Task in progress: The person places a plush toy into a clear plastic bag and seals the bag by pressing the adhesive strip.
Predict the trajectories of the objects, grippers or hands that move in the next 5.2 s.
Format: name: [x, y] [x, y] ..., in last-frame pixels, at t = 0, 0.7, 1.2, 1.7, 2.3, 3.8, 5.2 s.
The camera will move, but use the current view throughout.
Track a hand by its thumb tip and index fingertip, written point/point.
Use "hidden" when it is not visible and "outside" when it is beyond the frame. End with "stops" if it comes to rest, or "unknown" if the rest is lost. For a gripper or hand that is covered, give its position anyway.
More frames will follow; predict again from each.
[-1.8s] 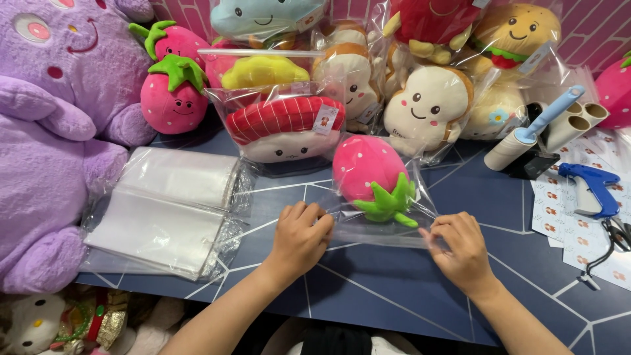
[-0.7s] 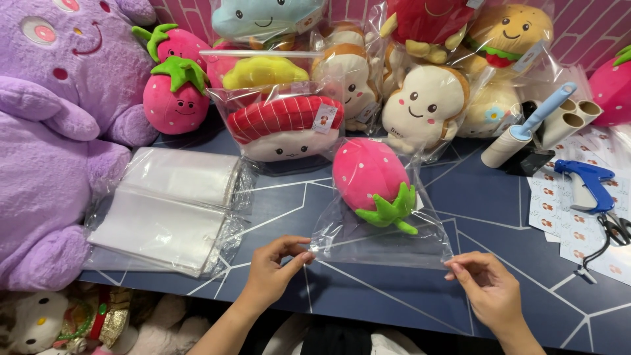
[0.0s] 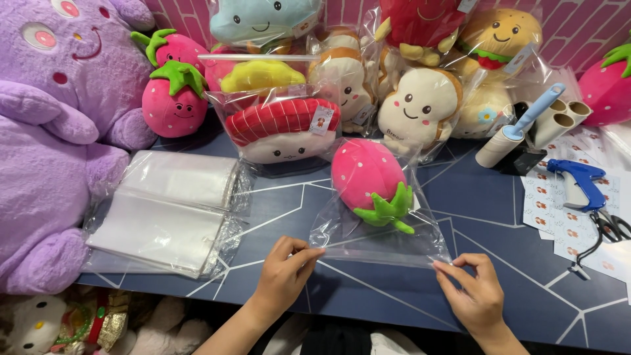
left hand: [314, 253]/[323, 249] [311, 249]/[314, 241] [305, 250]/[319, 251] [314, 250]/[321, 245] [310, 246]/[322, 236] [327, 234]/[316, 227] [323, 237]/[312, 231]
right hand: [438, 266]/[440, 261] [443, 272]/[443, 267] [443, 268]/[428, 259] [432, 265]/[428, 256] [447, 260]/[446, 253] [470, 238]/[474, 232] [540, 155]/[544, 154]

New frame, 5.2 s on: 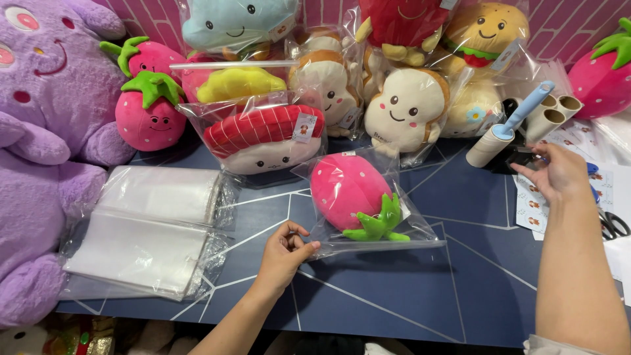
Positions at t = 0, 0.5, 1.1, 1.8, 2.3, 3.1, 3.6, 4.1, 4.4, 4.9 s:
left hand: [318, 242]/[306, 236] [318, 243]/[307, 236] [321, 242]/[310, 235] [322, 241]/[310, 237] [326, 243]/[312, 242] [330, 256]/[312, 243] [329, 252]/[313, 242] [330, 252]/[316, 242] stops
right hand: [535, 149]/[538, 147] [526, 155]/[524, 159] [513, 165]/[513, 165] [476, 213]/[466, 213] [359, 253]/[343, 246] [366, 255]/[349, 234] [362, 253]/[356, 243] [344, 251]/[340, 241] [351, 255]/[348, 243] [345, 248]/[339, 241]

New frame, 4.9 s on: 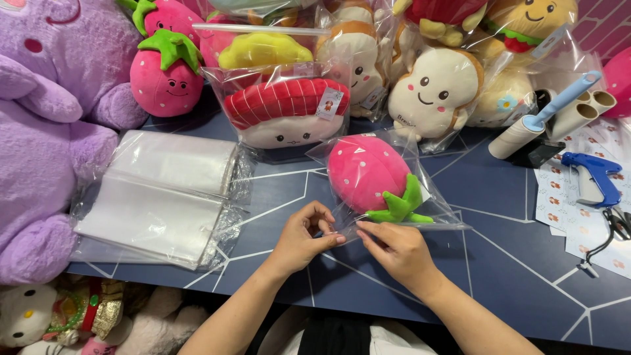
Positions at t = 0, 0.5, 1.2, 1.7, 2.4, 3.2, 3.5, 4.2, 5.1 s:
left hand: [345, 240]/[332, 222] [348, 243]/[335, 224] [335, 238]/[327, 220] [327, 228]/[324, 230] [326, 227]/[330, 230] [329, 226]/[339, 198] [319, 213]/[313, 203] [303, 216]/[299, 207] [304, 217]/[303, 207]
right hand: [361, 233]/[355, 225] [363, 232]/[359, 221] [412, 242]/[416, 222] [445, 233]/[437, 231] [441, 223]/[438, 229] [443, 225]/[439, 228] [448, 221]/[446, 223] [545, 139]/[544, 143] [546, 152]/[548, 155]

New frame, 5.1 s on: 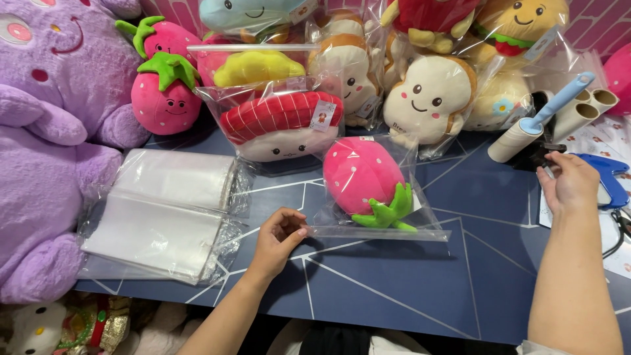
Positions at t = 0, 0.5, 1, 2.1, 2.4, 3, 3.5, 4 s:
right hand: [552, 154]/[554, 157] [543, 159]/[540, 160] [565, 163]/[561, 163] [555, 159]/[554, 170] [573, 161]/[560, 165] [539, 160]/[534, 170] [552, 140]/[552, 150] [552, 137]/[553, 143]

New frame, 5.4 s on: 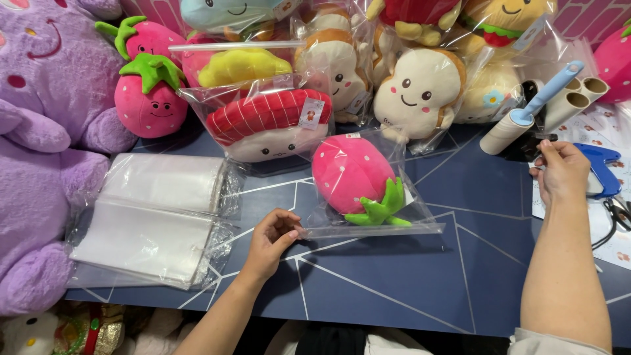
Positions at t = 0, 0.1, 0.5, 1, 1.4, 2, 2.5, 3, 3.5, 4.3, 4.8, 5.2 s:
right hand: [541, 141]/[543, 148] [541, 141]/[543, 149] [535, 147]/[537, 153] [539, 152]/[530, 156] [447, 223]/[450, 192] [437, 230]/[425, 225] [418, 227]/[406, 223] [408, 221]/[407, 214] [405, 217]/[408, 206] [406, 222]/[413, 216] [406, 213]/[413, 210] [404, 207]/[422, 211]

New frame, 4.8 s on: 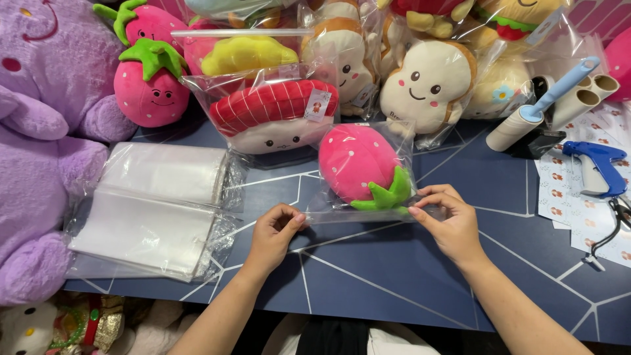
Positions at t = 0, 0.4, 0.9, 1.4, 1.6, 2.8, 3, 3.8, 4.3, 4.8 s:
pink strawberry plush in clear plastic bag: [363, 170] [362, 168] [361, 167] [360, 167] [359, 167] [372, 179] [385, 210] [371, 149] [377, 142] [380, 154]
left hand: [305, 215]/[302, 220] [307, 215]/[303, 221] [308, 216]/[304, 221] [307, 215]/[303, 221] [307, 214]/[303, 220] [316, 172]/[317, 173] [322, 140]/[326, 150] [309, 120]/[293, 97] [346, 181]/[331, 154] [350, 195]/[325, 143]
right hand: [410, 209]/[417, 207] [408, 203]/[427, 207] [415, 194]/[430, 188] [409, 195]/[420, 175] [414, 196]/[428, 177] [449, 170]/[444, 166] [468, 126]/[451, 134] [450, 126]/[469, 93] [415, 163]/[435, 133] [414, 176]/[442, 131]

